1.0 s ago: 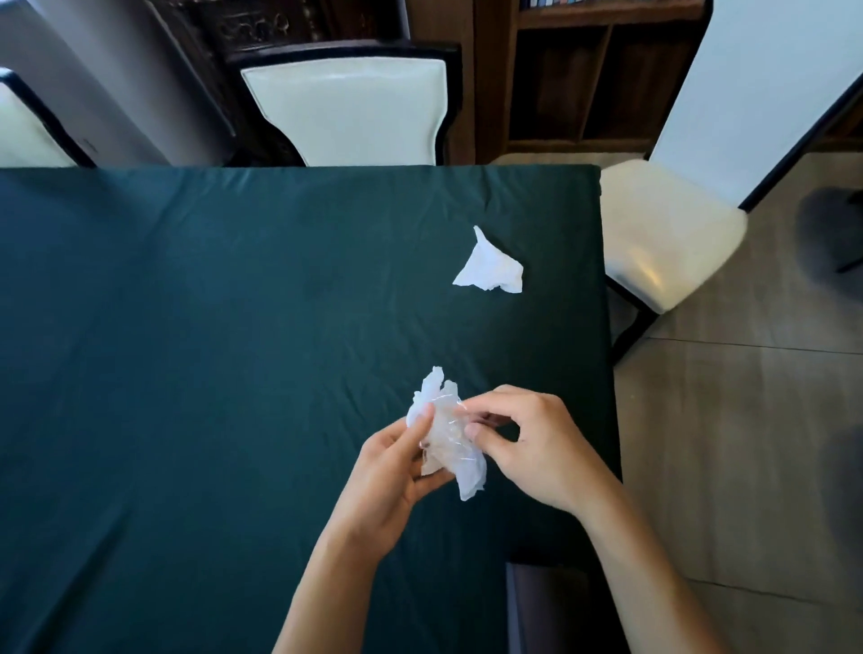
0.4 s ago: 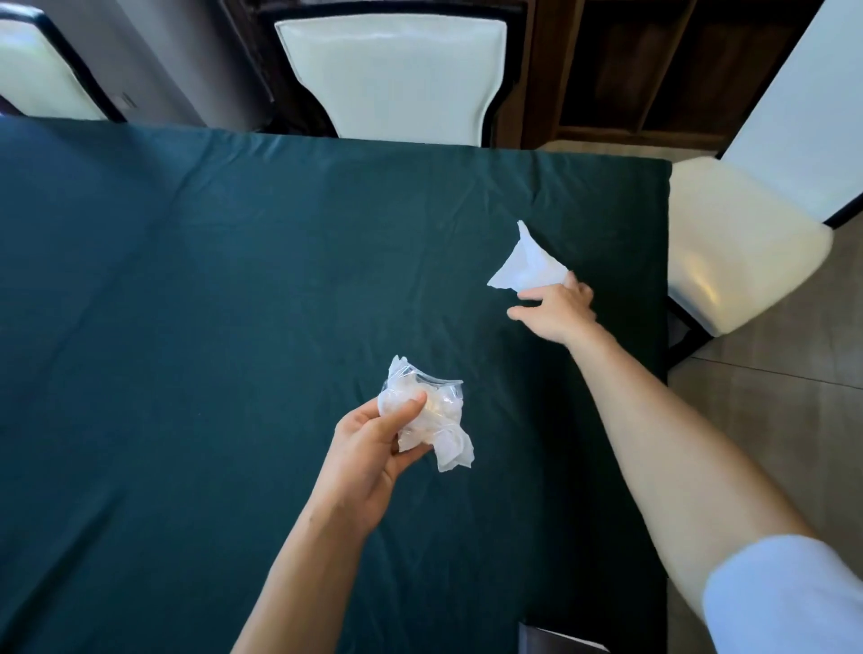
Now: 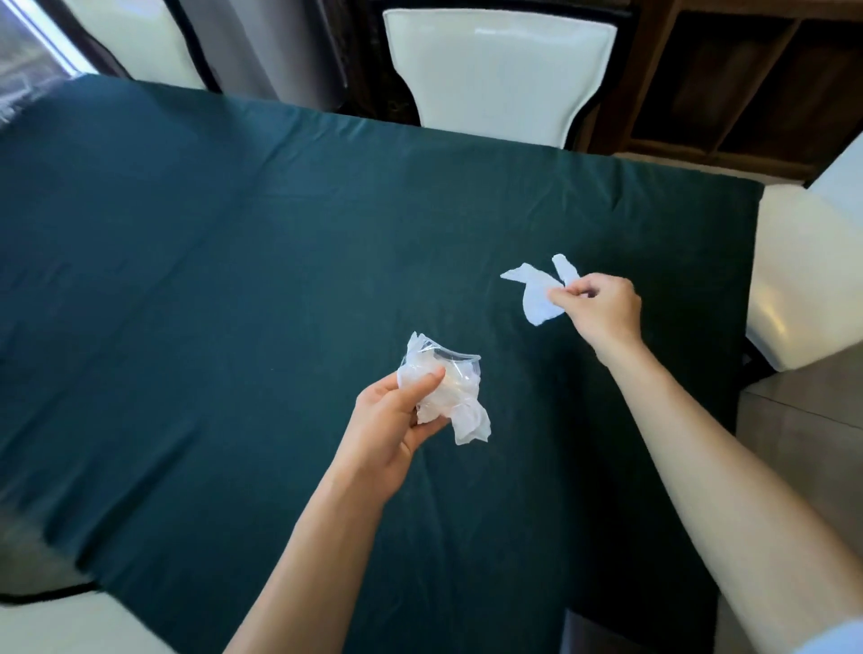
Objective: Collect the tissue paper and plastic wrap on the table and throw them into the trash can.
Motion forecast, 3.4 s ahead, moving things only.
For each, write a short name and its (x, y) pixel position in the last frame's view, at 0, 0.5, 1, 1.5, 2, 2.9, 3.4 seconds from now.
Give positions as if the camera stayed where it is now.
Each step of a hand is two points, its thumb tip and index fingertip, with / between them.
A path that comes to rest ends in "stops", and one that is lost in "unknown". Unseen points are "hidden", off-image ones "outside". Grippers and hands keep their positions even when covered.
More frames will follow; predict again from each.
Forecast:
crumpled plastic wrap and tissue bundle: (446, 386) (115, 445) outside outside outside outside outside
white tissue paper: (542, 290) (102, 373) outside outside outside outside outside
left hand: (439, 374)/(452, 376) (92, 428)/(126, 422) outside outside outside outside outside
right hand: (557, 298)/(563, 305) (127, 369)/(91, 377) outside outside outside outside outside

